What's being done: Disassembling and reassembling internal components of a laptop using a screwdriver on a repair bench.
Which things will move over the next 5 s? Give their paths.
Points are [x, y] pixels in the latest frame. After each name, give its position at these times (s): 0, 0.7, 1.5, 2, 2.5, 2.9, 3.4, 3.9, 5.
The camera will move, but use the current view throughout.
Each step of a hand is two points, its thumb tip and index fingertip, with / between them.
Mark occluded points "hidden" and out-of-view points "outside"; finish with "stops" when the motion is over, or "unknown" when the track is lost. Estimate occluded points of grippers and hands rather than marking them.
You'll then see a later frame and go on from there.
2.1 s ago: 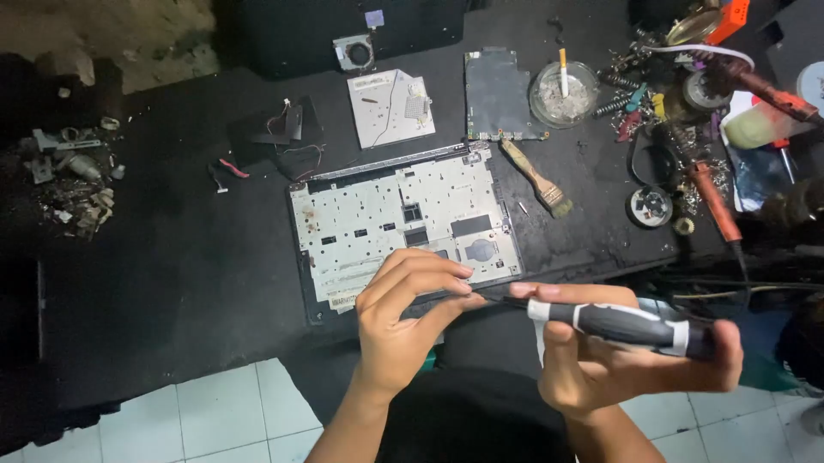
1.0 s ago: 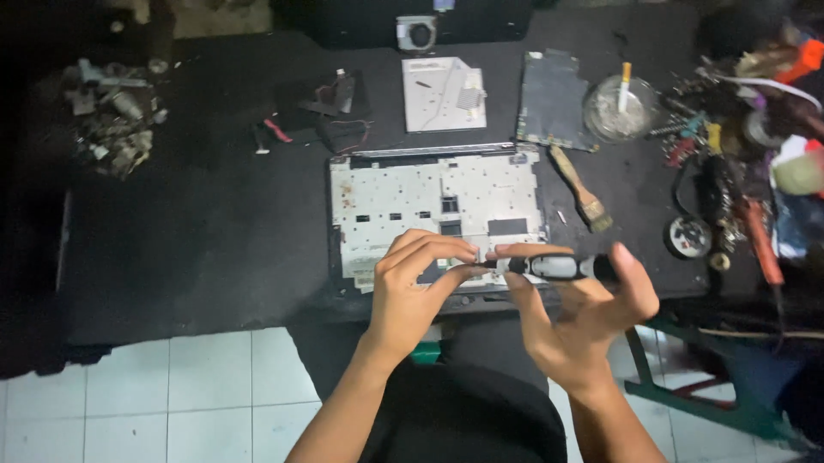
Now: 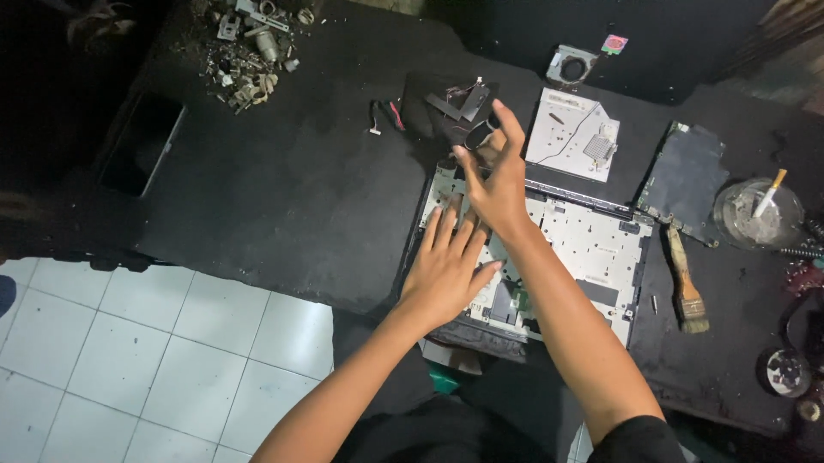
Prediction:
black and white screwdriver: [475, 136] [460, 150] [464, 147] [463, 146] [456, 147] [463, 144] [474, 143] [466, 153] [779, 308]
left hand: [502, 265]/[482, 235] [500, 265]/[484, 235] [499, 266]/[483, 237] [497, 264]/[485, 228] [503, 268]/[485, 237] [499, 265]/[485, 226] [495, 264]/[484, 224] [501, 264]/[486, 228] [506, 272]/[505, 228]
right hand: [466, 151]/[501, 109] [452, 165]/[463, 119] [444, 164]/[467, 116] [447, 161]/[472, 113] [446, 168]/[453, 122] [446, 164]/[457, 118] [455, 165]/[465, 114] [452, 173]/[458, 123] [728, 283]/[757, 282]

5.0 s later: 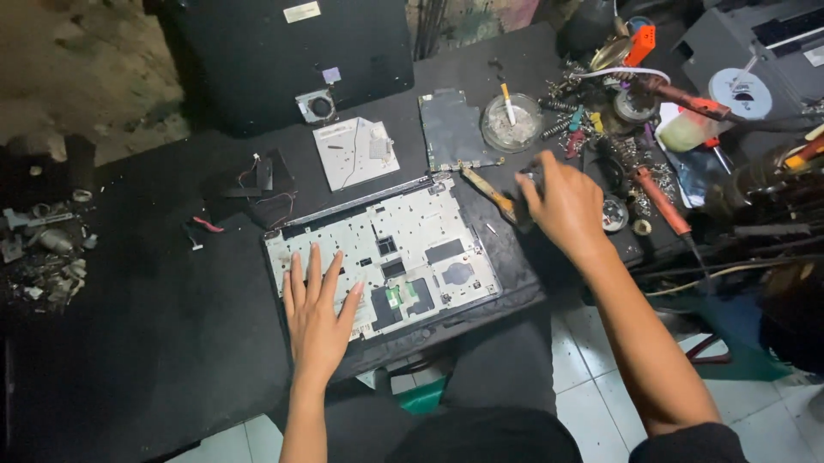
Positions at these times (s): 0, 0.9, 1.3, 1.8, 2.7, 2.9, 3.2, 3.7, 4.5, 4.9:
black and white screwdriver: [532, 183] [573, 199] stops
green motherboard with black backing: [453, 130] [453, 130] [453, 130] [446, 129] [448, 130] [444, 131] [444, 127] [449, 114] [431, 159] [421, 214]
left hand: [360, 285]/[341, 252] [361, 283]/[345, 254] [360, 284]/[345, 255] [359, 285]/[346, 256] [360, 285]/[348, 257] [360, 286]/[348, 257] [359, 285]/[347, 256] [354, 280]/[345, 256] [380, 160]/[384, 151] [363, 215]/[373, 204]
right hand: [519, 182]/[537, 168] [462, 162]/[489, 148] [468, 159]/[494, 148] [463, 150]/[487, 148] [491, 154]/[509, 154] [485, 148]/[498, 152] [474, 130]/[496, 140] [498, 147]/[496, 137] [493, 164]/[484, 152] [487, 222]/[469, 218]

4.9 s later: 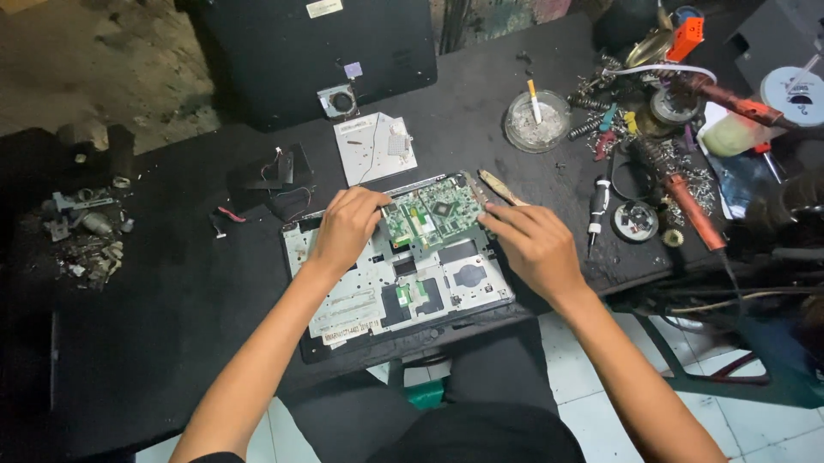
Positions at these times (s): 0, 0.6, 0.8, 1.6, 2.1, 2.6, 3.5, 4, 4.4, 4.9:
left hand: [378, 213]/[387, 202] [415, 252]/[414, 222] [420, 261]/[417, 228] [429, 266]/[416, 224] [425, 264]/[415, 225] [426, 266]/[427, 230] [427, 265]/[415, 221] stops
right hand: [501, 226]/[482, 222] [491, 249]/[479, 235] [486, 252]/[481, 229] [472, 246]/[475, 224] [472, 241]/[472, 215] [498, 232]/[478, 213] [456, 181]/[463, 170] [456, 185]/[455, 181] [462, 190]/[459, 185] [453, 183]/[463, 182]

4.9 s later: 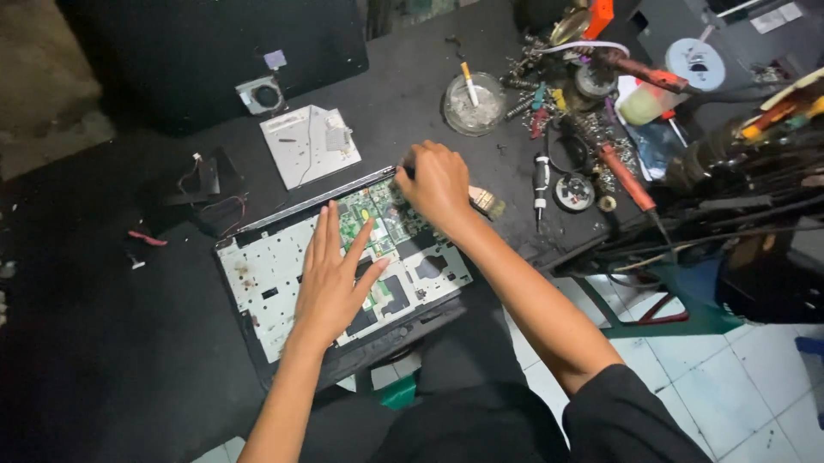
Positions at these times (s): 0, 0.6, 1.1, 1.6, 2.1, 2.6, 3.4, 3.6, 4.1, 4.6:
left hand: [387, 261]/[373, 221] [386, 259]/[370, 221] [383, 260]/[370, 220] [384, 236]/[381, 212] [389, 167]/[387, 167] [393, 167]/[387, 165] [395, 166]/[388, 164] [380, 201]/[374, 185] [385, 272]/[361, 230] [386, 268]/[363, 227]
right hand: [400, 174]/[410, 172] [395, 173]/[403, 173] [407, 178]/[407, 171] [409, 180]/[409, 178] [417, 194]/[406, 178] [418, 196]/[405, 178] [412, 190]/[403, 177] [417, 194]/[404, 175] [373, 233]/[363, 207] [399, 257]/[407, 219]

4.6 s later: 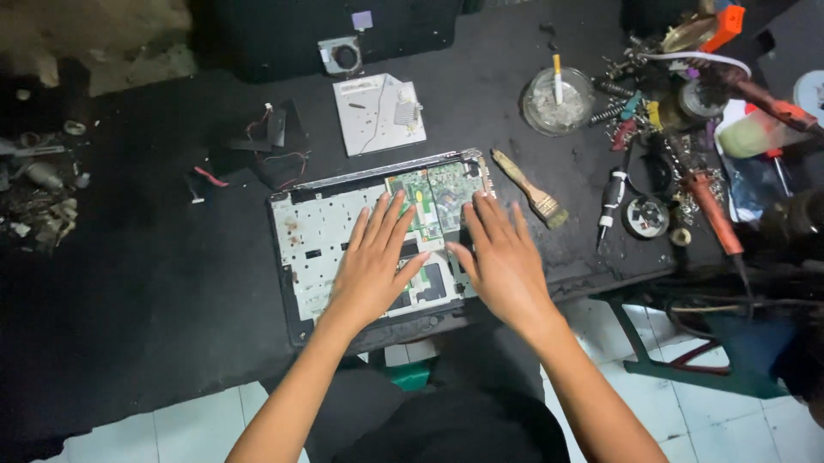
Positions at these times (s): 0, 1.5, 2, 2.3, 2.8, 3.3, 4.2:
left hand: [432, 254]/[416, 208] [437, 261]/[438, 226] [438, 261]/[442, 227] [439, 260]/[443, 226] [438, 261]/[442, 227] [440, 260]/[431, 213] [437, 261]/[428, 215]
right hand: [446, 245]/[463, 209] [543, 249]/[501, 216] [526, 255]/[491, 232] [531, 270]/[491, 240] [541, 266]/[502, 244] [537, 249]/[500, 218] [526, 226]/[493, 184]

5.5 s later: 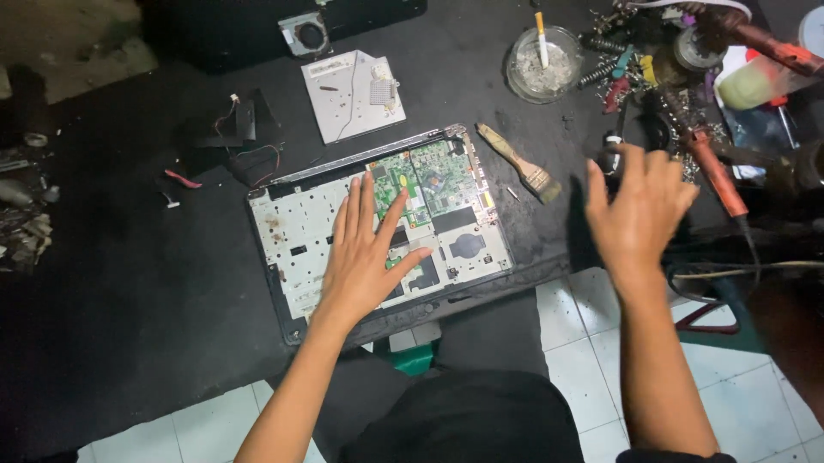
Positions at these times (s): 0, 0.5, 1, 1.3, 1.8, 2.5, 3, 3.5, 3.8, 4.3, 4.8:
black and white screwdriver: [612, 154] [598, 155] [478, 170] [440, 164] [346, 96] [351, 90] [336, 108] [334, 112] [332, 104] [369, 101] [380, 95]
left hand: [427, 252]/[405, 187] [426, 252]/[403, 188] [422, 250]/[401, 189] [422, 250]/[401, 188] [423, 247]/[396, 191] [417, 245]/[395, 187] [418, 243]/[396, 192] [418, 243]/[396, 194] [412, 240]/[393, 190] [338, 138]/[318, 118] [341, 112]/[337, 108]
right hand: [593, 166]/[621, 156] [597, 162]/[628, 167] [515, 177]/[559, 103] [481, 174]/[537, 116] [373, 111]/[401, 67] [384, 105]/[412, 73] [366, 125]/[382, 108] [368, 129]/[378, 111] [363, 120]/[383, 102] [374, 111]/[409, 97] [378, 107]/[411, 95]

